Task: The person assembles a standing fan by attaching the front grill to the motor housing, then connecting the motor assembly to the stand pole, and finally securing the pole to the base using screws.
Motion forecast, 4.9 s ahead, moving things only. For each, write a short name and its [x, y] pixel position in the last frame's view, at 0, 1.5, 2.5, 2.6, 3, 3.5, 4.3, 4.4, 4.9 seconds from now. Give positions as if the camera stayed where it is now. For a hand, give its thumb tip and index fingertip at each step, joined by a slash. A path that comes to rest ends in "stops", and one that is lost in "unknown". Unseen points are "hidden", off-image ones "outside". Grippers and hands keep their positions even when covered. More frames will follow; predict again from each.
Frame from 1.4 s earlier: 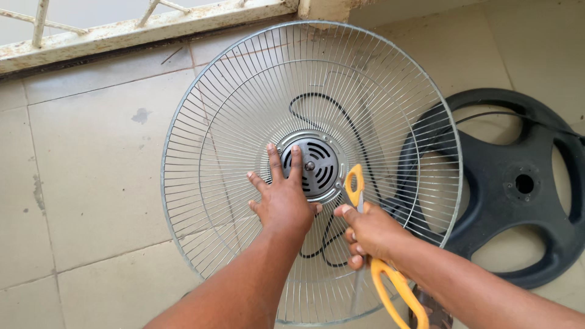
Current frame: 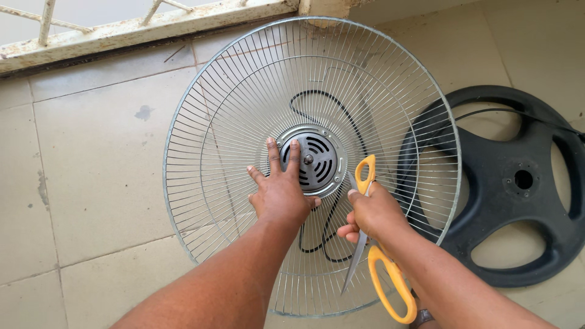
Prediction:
yellow-handled scissors: [369, 236] [378, 230] [328, 245] [327, 241] [296, 233] [250, 240] [380, 280] [415, 275] outside
fan motor head with wire grill: [309, 162] [309, 162] [301, 153] [306, 154] [319, 175] [339, 205] [348, 170] [362, 167] [399, 174]
grey fan stand pole: hidden [225, 297] [200, 308] [205, 308] [217, 300] [179, 289] [101, 265] [96, 264] [63, 165]
left hand: [319, 205]/[294, 140] [310, 230]/[283, 183] [195, 186]/[176, 189] [187, 193]/[175, 192] [206, 228]/[195, 221] [245, 257]/[228, 254] [236, 212]/[214, 206] [251, 205]/[223, 205] [287, 189]/[237, 172]
right hand: [353, 191]/[353, 195] [356, 199]/[354, 200] [302, 228]/[304, 220] [301, 225]/[302, 217] [255, 182]/[271, 188] [204, 190]/[273, 191] [348, 225]/[356, 185] [402, 215]/[397, 179] [532, 202]/outside

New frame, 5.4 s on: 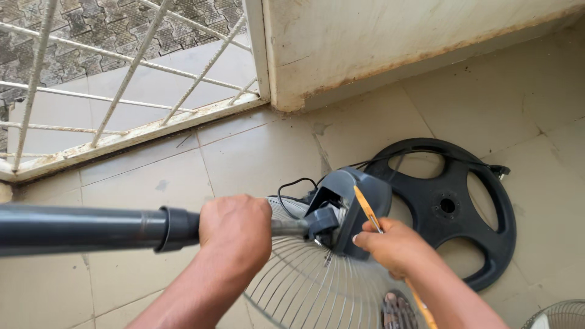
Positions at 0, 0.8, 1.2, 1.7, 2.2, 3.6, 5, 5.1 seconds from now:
yellow-handled scissors: [391, 251] [385, 301] [357, 288] [355, 303] [388, 308] [358, 273] [283, 240] [278, 237]
fan motor head with wire grill: [343, 236] [335, 260] [333, 259] [332, 262] [333, 265] [347, 234] [331, 220] [331, 220]
grey fan stand pole: [155, 229] [150, 280] [127, 293] [126, 294] [125, 311] [302, 236] [183, 261] [181, 262]
left hand: [248, 233]/[256, 229] [248, 275]/[252, 263] [242, 281]/[249, 270] [233, 283]/[237, 271] [231, 290]/[245, 283] [295, 262]/[282, 241] [249, 238]/[246, 213] [238, 233]/[229, 207]
right hand: [355, 238]/[364, 229] [366, 240]/[374, 264] [370, 221]/[361, 247] [381, 243]/[361, 265] [356, 248]/[425, 261] [351, 238]/[364, 248] [287, 185]/[280, 207] [279, 183]/[274, 204]

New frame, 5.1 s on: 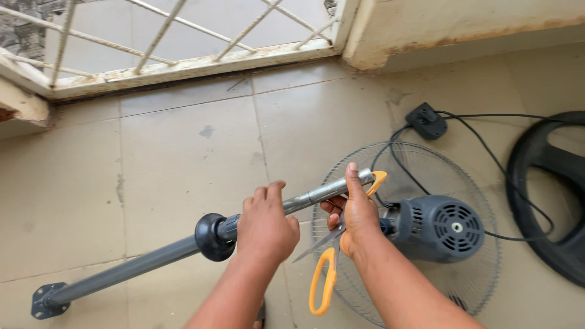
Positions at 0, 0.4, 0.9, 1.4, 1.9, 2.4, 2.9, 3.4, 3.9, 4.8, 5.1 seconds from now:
yellow-handled scissors: [340, 234] [296, 248] [305, 261] [346, 262] [385, 235] [367, 224] [376, 226] [370, 223] [373, 216] [371, 237] [373, 240]
fan motor head with wire grill: [416, 230] [416, 230] [416, 230] [416, 230] [425, 210] [425, 214] [426, 215] [423, 213] [428, 210] stops
grey fan stand pole: [208, 239] [179, 260] [183, 269] [178, 273] [191, 257] stops
left hand: [289, 221]/[279, 185] [237, 259]/[225, 238] [250, 267]/[242, 255] [301, 244]/[294, 236] [334, 212]/[317, 211] [346, 223]/[318, 217] [360, 220]/[362, 215] [359, 228]/[360, 223] [349, 224]/[347, 219] [343, 226]/[341, 221] [342, 223]/[339, 218]
right hand: [351, 164]/[337, 190] [299, 202]/[296, 217] [302, 237]/[298, 243] [341, 235]/[337, 230] [375, 231]/[381, 227] [364, 227]/[390, 208] [369, 229]/[386, 210] [369, 230]/[382, 208] [366, 217]/[383, 210] [379, 206]/[385, 199] [376, 208]/[383, 201]

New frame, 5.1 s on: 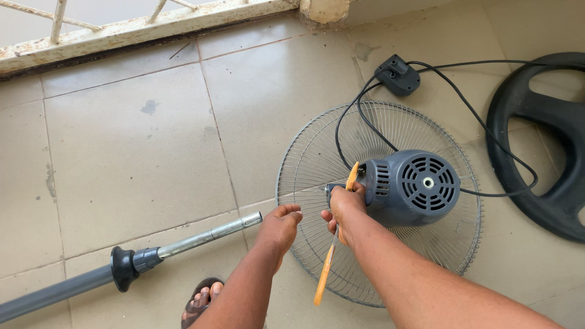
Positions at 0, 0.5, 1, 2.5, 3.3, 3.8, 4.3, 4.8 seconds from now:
yellow-handled scissors: [336, 232] [331, 228] [334, 230] [465, 262] [515, 263] outside [549, 277] [513, 278]
fan motor head with wire grill: [388, 190] [389, 189] [390, 191] [464, 208] [525, 188] outside hidden hidden
left hand: [298, 217]/[297, 210] [299, 217]/[299, 212] [297, 217]/[297, 212] [331, 139]/[334, 144] [530, 74]/[466, 113] [492, 80]/[467, 147] [334, 91]/[311, 184] [382, 73]/[344, 196]
right hand: [338, 194]/[347, 184] [339, 192]/[348, 184] [340, 192]/[353, 182] [467, 206]/[435, 171] [517, 161]/[478, 188] outside [510, 223]/[472, 206] [495, 227]/[471, 227]

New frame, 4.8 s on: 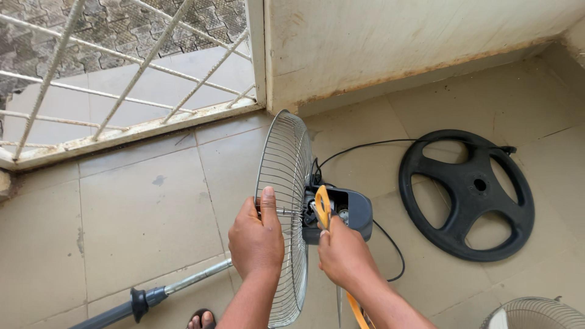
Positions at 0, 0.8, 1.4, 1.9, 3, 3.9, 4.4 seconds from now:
yellow-handled scissors: [335, 251] [344, 254] [349, 255] [328, 222] [405, 260] [346, 276] [354, 284]
fan motor head with wire grill: [307, 216] [314, 220] [318, 221] [310, 218] [333, 229] [337, 226] [333, 236]
left hand: [270, 189]/[268, 223] [281, 190]/[276, 225] [291, 189]/[288, 223] [270, 185]/[270, 221] [311, 194]/[303, 227] [313, 207]/[312, 242] [321, 223]/[316, 253]
right hand: [324, 232]/[325, 235] [334, 239]/[339, 235] [339, 239]/[346, 233] [348, 238]/[344, 227] [366, 246]/[371, 252] [341, 243]/[335, 258] [343, 255]/[343, 264]

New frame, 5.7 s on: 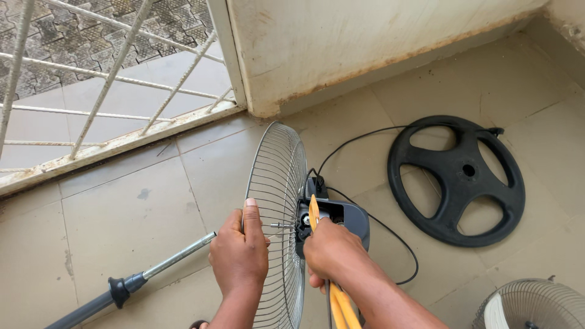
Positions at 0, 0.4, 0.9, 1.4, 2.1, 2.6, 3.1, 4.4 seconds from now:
yellow-handled scissors: [327, 265] [338, 255] [371, 191] [362, 239] [341, 255] [338, 253] [341, 249] [342, 241]
fan motor head with wire grill: [303, 226] [290, 226] [296, 231] [292, 228] [294, 226] [294, 225] [289, 231] [293, 223]
left hand: [249, 200]/[259, 232] [245, 194]/[246, 227] [256, 190]/[254, 219] [251, 180]/[252, 210] [256, 181]/[258, 212] [260, 181]/[262, 215] [255, 190]/[256, 229] [249, 182]/[257, 218]
right hand: [319, 245]/[320, 247] [320, 244]/[322, 230] [352, 221]/[342, 223] [336, 224]/[337, 229] [322, 234]/[330, 236] [324, 232]/[331, 229] [327, 238]/[332, 234] [318, 222]/[321, 227]

